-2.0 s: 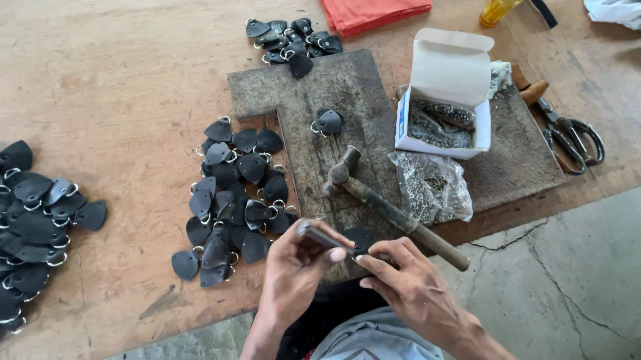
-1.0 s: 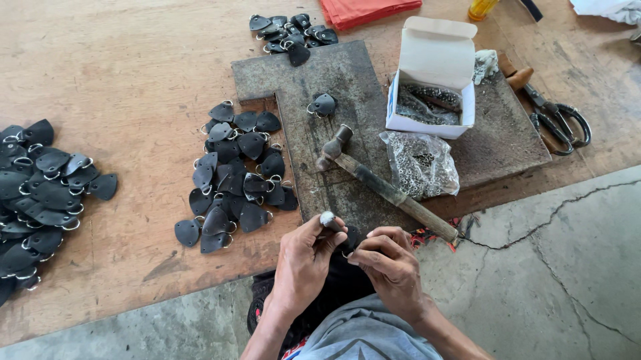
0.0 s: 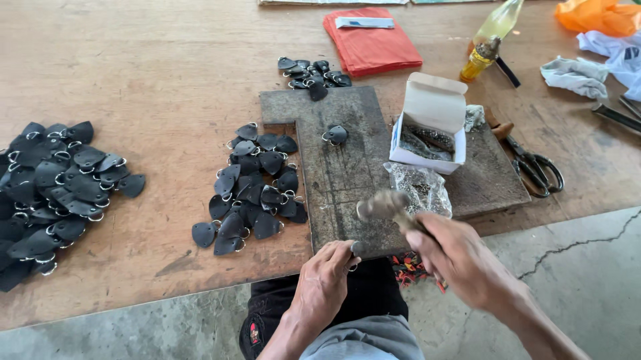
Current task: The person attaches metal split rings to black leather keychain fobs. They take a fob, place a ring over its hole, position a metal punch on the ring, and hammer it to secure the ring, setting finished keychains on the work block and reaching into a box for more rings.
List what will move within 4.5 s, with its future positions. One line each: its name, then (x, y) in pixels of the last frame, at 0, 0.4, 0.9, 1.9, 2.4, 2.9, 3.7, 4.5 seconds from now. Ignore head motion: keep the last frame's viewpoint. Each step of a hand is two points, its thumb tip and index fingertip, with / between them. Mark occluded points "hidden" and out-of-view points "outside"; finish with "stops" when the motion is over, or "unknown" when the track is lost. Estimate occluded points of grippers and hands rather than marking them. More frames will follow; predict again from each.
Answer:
ball-peen hammer: (411, 228) (444, 249) (406, 235) (391, 208) stops
metal punch: (356, 250) (354, 251) (341, 243) (340, 217) (345, 212) (333, 213) stops
black leather fob with ring: (356, 257) (356, 257) (356, 257) (359, 238) (361, 229) (360, 172) (339, 137) (341, 140)
black leather fob with ring: hidden hidden hidden hidden hidden hidden (272, 169) (351, 207)
left hand: (355, 260)/(355, 245) (354, 258)/(355, 247) (347, 253)/(345, 245) (338, 230)/(334, 214) (349, 238)/(360, 215) (317, 200)/(309, 183) (276, 182)/(275, 160) (349, 215)/(344, 203)
right hand: (415, 235)/(415, 240) (436, 274)/(423, 249) (403, 246)/(402, 229) (360, 261)/(360, 251) (367, 241)/(374, 234) (365, 175)/(359, 170) (345, 146)/(335, 133) (423, 213)/(423, 212)

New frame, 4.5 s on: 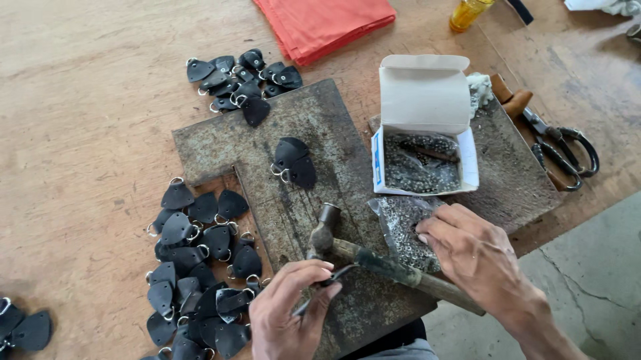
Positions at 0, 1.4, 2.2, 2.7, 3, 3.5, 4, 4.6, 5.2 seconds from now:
black leather fob with ring: (335, 274) (400, 331) (379, 256) (374, 244) (372, 239) (371, 237) (363, 249) (364, 267) (367, 278)
left hand: (335, 285)/(325, 273) (382, 341)/(389, 324) (371, 265)/(365, 265) (365, 258)/(364, 251) (364, 255)/(363, 249) (365, 255)/(363, 246) (358, 267)/(357, 257) (365, 289)/(363, 278) (367, 302)/(356, 284)
right hand: (427, 238)/(426, 233) (390, 316)/(390, 298) (420, 163)/(411, 160) (419, 166)/(413, 162) (419, 167)/(415, 163) (427, 162)/(418, 156) (396, 272)/(395, 270) (374, 280)/(370, 276) (370, 284)/(380, 263)

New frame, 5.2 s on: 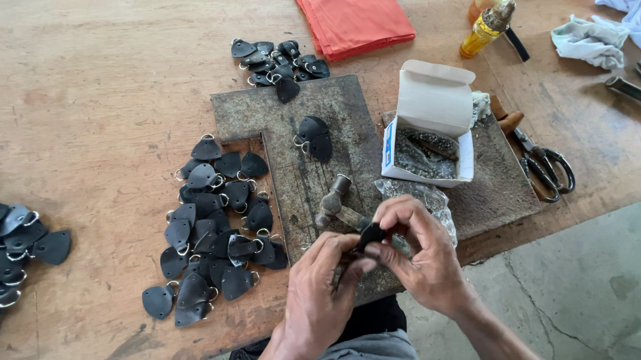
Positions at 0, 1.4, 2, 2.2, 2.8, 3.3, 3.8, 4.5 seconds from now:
ball-peen hammer: (391, 238) (391, 238) (391, 238) (391, 238) (391, 238) (389, 241) outside (396, 225)
metal punch: hidden (291, 264) (318, 276) (319, 280) (338, 294) (345, 294) (346, 288) (315, 281)
black leather fob with ring: (370, 237) (339, 266) (341, 299) (341, 302) (345, 311) stops
left hand: (366, 260)/(359, 242) (306, 274)/(305, 263) (334, 292)/(328, 283) (333, 294)/(327, 287) (340, 305)/(342, 290) (342, 303)/(344, 294) (346, 296)/(345, 288) (327, 289)/(326, 284)
right hand: (369, 247)/(382, 229) (347, 296)/(343, 279) (352, 316)/(347, 312) (352, 319)/(346, 315) (367, 275)/(366, 259) (380, 250)/(391, 246) outside (370, 220)/(365, 188)

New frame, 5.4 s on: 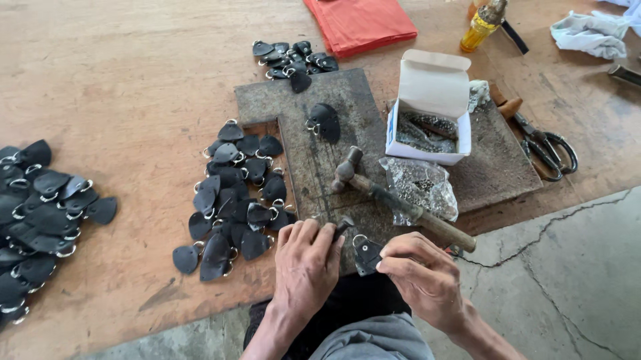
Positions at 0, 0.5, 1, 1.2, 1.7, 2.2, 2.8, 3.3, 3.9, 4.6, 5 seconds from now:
metal punch: (339, 231) (332, 223) (325, 214) stops
black leather fob with ring: (368, 256) (350, 220) (326, 128) (324, 125) (326, 117) stops
black leather fob with ring: hidden hidden hidden hidden (256, 168) (270, 164) (374, 224) (387, 251) (380, 230) (390, 216) (375, 207)
left hand: (339, 238)/(332, 226) (353, 234)/(347, 209) (283, 157)/(259, 143) (280, 167)/(265, 153) (275, 179)/(265, 163) (272, 171)/(267, 161) (355, 228)/(364, 214) (358, 246)/(376, 234) (364, 237)/(373, 217) (383, 228)/(379, 222) (370, 221)/(373, 221)
right hand: (380, 267)/(382, 263) (363, 228)/(364, 216) (331, 148)/(329, 121) (324, 137)/(312, 120) (432, 193)/(434, 196) (423, 208)/(421, 200) (425, 200)/(421, 196) (391, 242)/(394, 221) (394, 246)/(387, 217) (432, 152)/(426, 151) (421, 156)/(415, 153)

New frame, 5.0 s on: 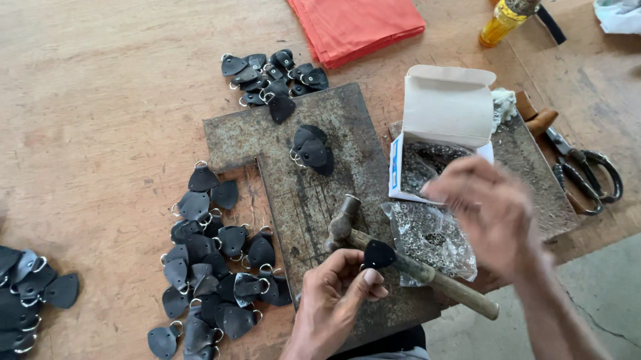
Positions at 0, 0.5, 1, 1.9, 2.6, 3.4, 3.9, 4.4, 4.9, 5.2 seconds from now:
ball-peen hammer: (404, 264) (404, 264) (404, 264) (404, 264) (404, 264) (404, 264) (403, 243) (430, 307) (429, 336) (403, 270)
metal punch: (318, 277) (318, 277) (318, 277) (308, 268) (328, 298) (329, 325) (346, 339) (348, 327) (346, 336) (320, 312)
black leather fob with ring: (379, 254) (374, 269) (377, 296) (336, 315) (342, 316) (348, 351) (347, 359) stops
left hand: (373, 272)/(377, 267) (374, 283)/(374, 274) (378, 304)/(370, 289) (305, 275)/(298, 270) (342, 298)/(333, 285) (341, 320)/(335, 311) (345, 329)/(345, 314) (350, 317)/(348, 306) (351, 321)/(351, 309) (332, 304)/(330, 297)
right hand: (432, 192)/(424, 189) (386, 277)/(377, 269) (387, 289)/(385, 279) (352, 301)/(342, 282) (353, 337)/(351, 312) (354, 342)/(351, 341) (366, 242)/(382, 210) (431, 325)/(449, 318) outside/(420, 351) (388, 287)/(388, 248)

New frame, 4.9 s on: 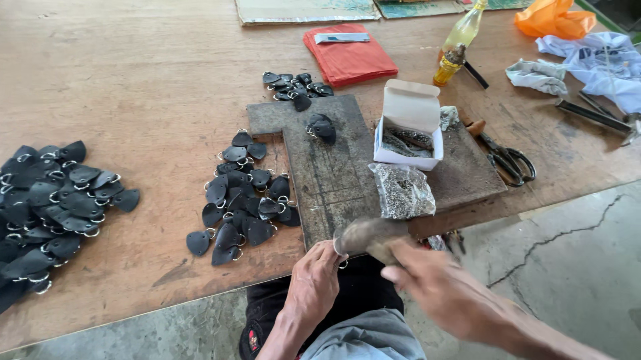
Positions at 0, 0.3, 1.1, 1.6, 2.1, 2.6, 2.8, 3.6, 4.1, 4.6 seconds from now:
ball-peen hammer: (401, 250) (382, 207) stops
metal punch: (340, 248) (322, 233) (320, 226) (331, 210) (324, 216) (324, 216) (324, 216) (324, 216) (324, 216) hidden
black leather fob with ring: (341, 253) (341, 253) (341, 256) (354, 223) (336, 169) (301, 133) (301, 133) (321, 153) (319, 139) (319, 139)
black leather fob with ring: (279, 187) (279, 187) (279, 187) (279, 187) (279, 187) (281, 188) (282, 186) (283, 183) (291, 191) (355, 215)
left hand: (343, 255)/(344, 243) (329, 242)/(327, 237) (329, 241)/(325, 236) (329, 231)/(326, 213) (288, 207)/(276, 186) (286, 208)/(282, 199) (289, 206)/(283, 198) (286, 205)/(283, 190) (282, 204)/(280, 195) (350, 231)/(356, 219)
right hand: (395, 274)/(395, 267) (372, 215)/(371, 192) (345, 270)/(348, 255) (365, 242)/(367, 237) (343, 174)/(345, 167) (335, 161)/(321, 147) (320, 158)/(309, 143) (340, 159)/(335, 165) (407, 192)/(406, 189) (406, 215)/(403, 212)

